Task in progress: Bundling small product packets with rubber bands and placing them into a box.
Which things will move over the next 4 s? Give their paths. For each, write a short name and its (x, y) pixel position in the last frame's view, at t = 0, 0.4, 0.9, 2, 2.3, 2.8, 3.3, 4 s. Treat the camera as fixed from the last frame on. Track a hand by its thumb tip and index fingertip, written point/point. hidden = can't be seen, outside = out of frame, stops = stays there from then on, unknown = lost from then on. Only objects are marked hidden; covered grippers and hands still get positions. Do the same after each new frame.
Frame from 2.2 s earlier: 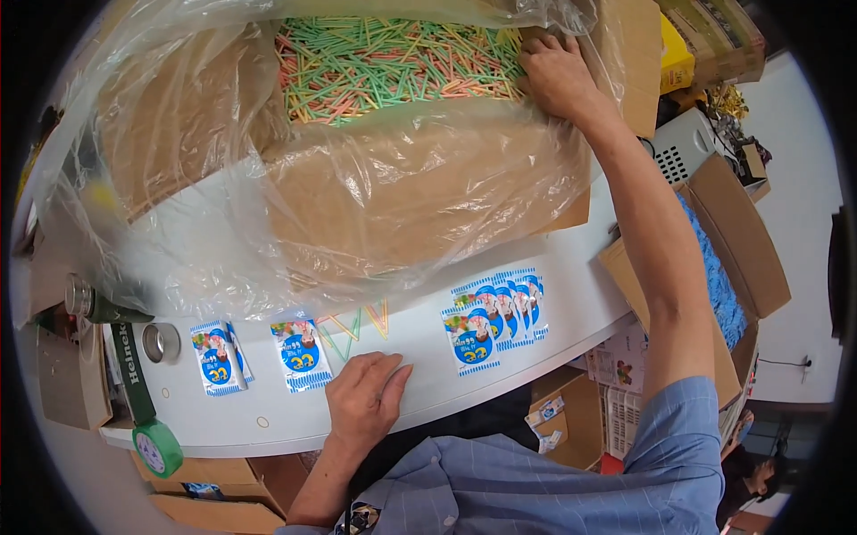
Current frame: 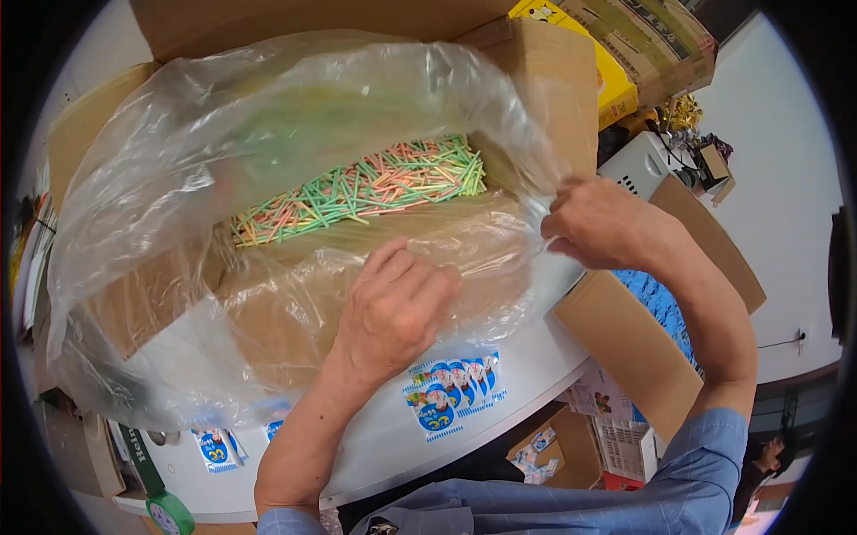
bunch of yellow-green candy straws: hidden hidden hidden (456, 139) (479, 174) (425, 420) (401, 409) (391, 414)
blue and white candy packet: (279, 431) (279, 431) (279, 431) (279, 431) (279, 431) (279, 431) (279, 431) (291, 415)
left hand: (450, 289)/(451, 276) (450, 290)/(455, 274) (455, 292)/(455, 280) (453, 289)/(450, 276) (432, 282)/(412, 243) (397, 376)/(421, 373) (320, 426)/(294, 404) (275, 419)/(270, 421)
right hand: (568, 243)/(575, 240) (485, 172)/(472, 169) (475, 178)/(462, 162) (456, 150)/(473, 148) (461, 172)/(480, 189) (413, 411)/(403, 429) (381, 424)/(373, 421) (379, 417)/(374, 414)

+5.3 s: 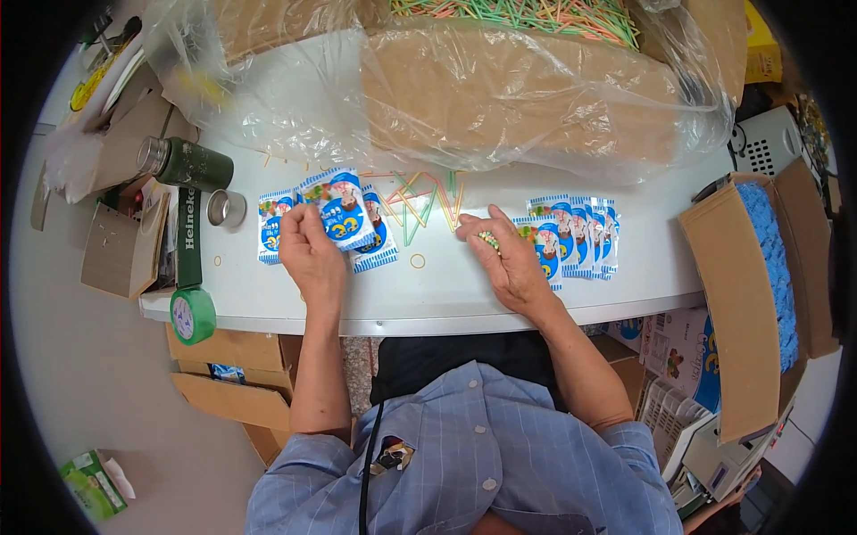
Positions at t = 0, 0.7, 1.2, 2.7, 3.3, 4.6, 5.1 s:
bunch of yellow-green candy straws: (489, 241) (500, 240) (508, 239) hidden hidden hidden hidden
blue and white candy packet: (337, 209) (359, 216) (367, 236) (471, 285) (523, 252) (536, 222) (536, 222)
blue and white candy packet: hidden hidden (364, 206) (364, 206) (364, 206) (342, 211) (332, 203)
left hand: (313, 208)/(314, 207) (334, 209)/(328, 204) (356, 223)/(360, 221) (458, 271)/(459, 251) (517, 284)/(511, 252) (347, 219)/(319, 204) (314, 212)/(316, 208)

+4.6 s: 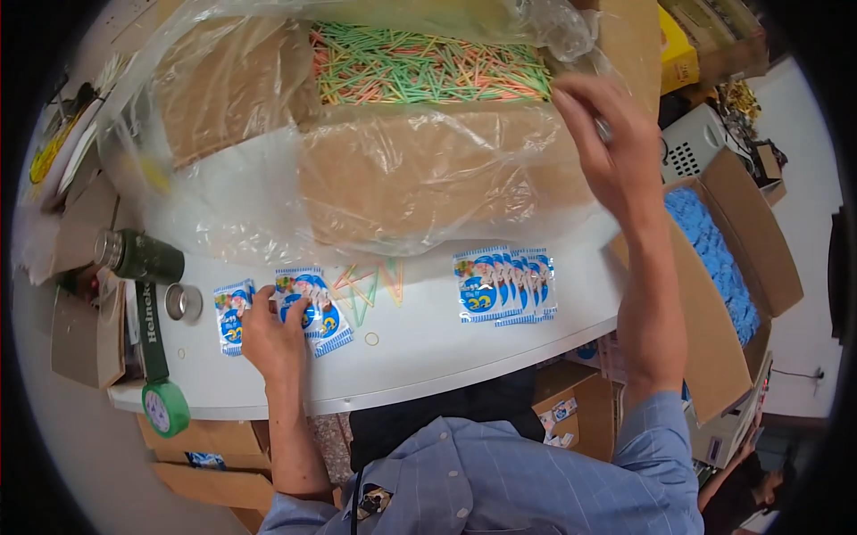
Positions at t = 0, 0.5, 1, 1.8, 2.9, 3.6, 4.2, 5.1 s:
blue and white candy packet: (299, 300) (291, 298) (292, 301) (309, 275) (326, 305) (447, 319) (338, 321) (421, 357)
bunch of pink and yellow candy straws: hidden hidden hidden (504, 130) (436, 296) (433, 306) (431, 313) (460, 287)
left hand: (301, 301)/(273, 289) (271, 300)/(272, 295) (267, 304)/(272, 297) (276, 273)/(287, 261) (297, 294)/(310, 284) (440, 320)/(443, 305) (330, 313)/(327, 298) (412, 354)/(420, 351)
right hand: (569, 107)/(566, 95) (537, 87)/(539, 77) (529, 75)/(533, 63) (503, 131)/(500, 165) (421, 299)/(417, 293) (423, 324)/(411, 301) (419, 317)/(412, 305) (470, 270)/(465, 252)

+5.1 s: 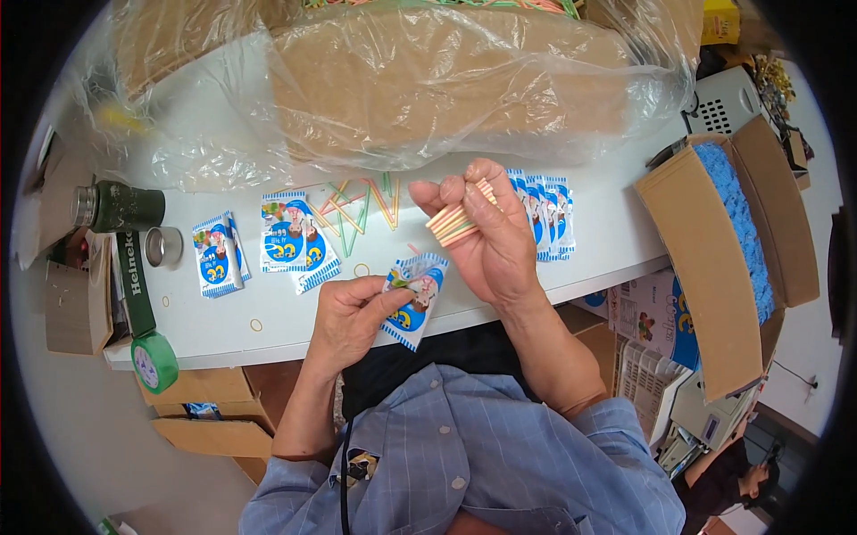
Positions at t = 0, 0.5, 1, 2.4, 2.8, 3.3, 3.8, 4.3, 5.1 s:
blue and white candy packet: (414, 297) (419, 299) (410, 290) (477, 205) stops
bunch of pink and yellow candy straws: (461, 214) (445, 241) hidden hidden hidden hidden hidden hidden hidden
blue and white candy packet: (283, 231) (283, 231) (283, 231) (286, 227) (270, 222) (253, 215) (241, 210) (208, 219) (443, 184)
bunch of pink and green candy straws: hidden hidden hidden hidden hidden hidden outside outside (501, 93)
left hand: (404, 293)/(413, 289) (410, 295)/(417, 288) (404, 280)/(402, 262) (286, 240)/(253, 229) (264, 239)/(258, 242) (252, 241)/(257, 248) (248, 238)/(248, 237) (232, 233)/(237, 227) (414, 191)/(416, 193)
right hand: (474, 194)/(468, 172) (448, 229)/(438, 213) (414, 291)/(394, 232) (612, 9)/(609, 3) (552, 8)/(560, 6) (546, 11)/outside outside outside (444, 188)/(412, 197)

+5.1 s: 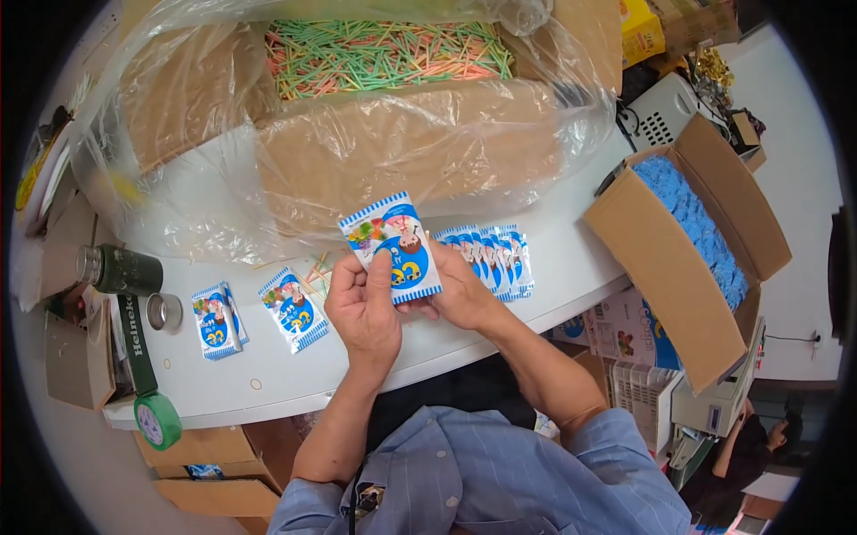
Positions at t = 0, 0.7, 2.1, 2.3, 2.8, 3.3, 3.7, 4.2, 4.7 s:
blue and white candy packet: (391, 250) (409, 312) (395, 304) (288, 283) (305, 301) (355, 328) (391, 341) (392, 334) (390, 343)
bunch of pink and green candy straws: (445, 162) (400, 274) hidden (378, 312) (376, 319) (424, 272) (425, 274) (407, 295) hidden
left hand: (382, 256)/(384, 258) (400, 308)/(396, 303) (380, 317)/(373, 307) (276, 294)/(280, 281) (292, 300)/(297, 289) (342, 326)/(348, 323) (375, 343)/(379, 335) (379, 338)/(381, 325) (388, 345)/(379, 323)
right hand: (407, 251)/(382, 261) (399, 285)/(383, 291) (370, 335)/(357, 314) (368, 321)/(358, 309) (370, 322)/(359, 313) (426, 260)/(422, 248) (435, 261)/(428, 244) (413, 278)/(391, 279) (381, 338)/(363, 293)

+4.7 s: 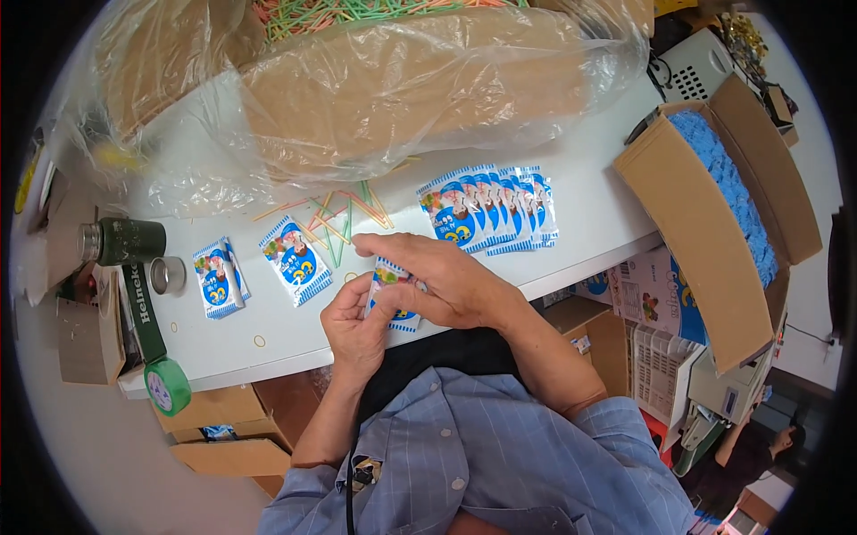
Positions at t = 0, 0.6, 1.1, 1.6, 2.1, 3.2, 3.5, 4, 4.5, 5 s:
blue and white candy packet: (396, 294) (437, 227) (444, 224) (459, 211) stops
blue and white candy packet: (296, 259) (296, 259) (296, 259) (293, 246) (307, 254) (282, 261) (271, 265) (278, 257) (278, 257) hidden
bunch of mostly pink candy straws: hidden hidden hidden hidden hidden hidden outside (459, 224) (424, 273) (452, 218)
left hand: (395, 296)/(386, 272) (433, 258)/(403, 218) (461, 255)/(451, 221) (333, 250)/(302, 246) (302, 254)/(287, 265) (265, 272)/(261, 271) (255, 273)/(242, 268) (403, 179)/(398, 134) (419, 205)/(434, 221) (482, 313)/(444, 174)
right hand: (384, 289)/(364, 239) (437, 221)/(440, 203) (538, 186)/(553, 165) (616, 170)/(618, 157) outside (492, 1)/outside outside (439, 234)/(462, 269) (404, 253)/(400, 273) (447, 200)/(427, 212)

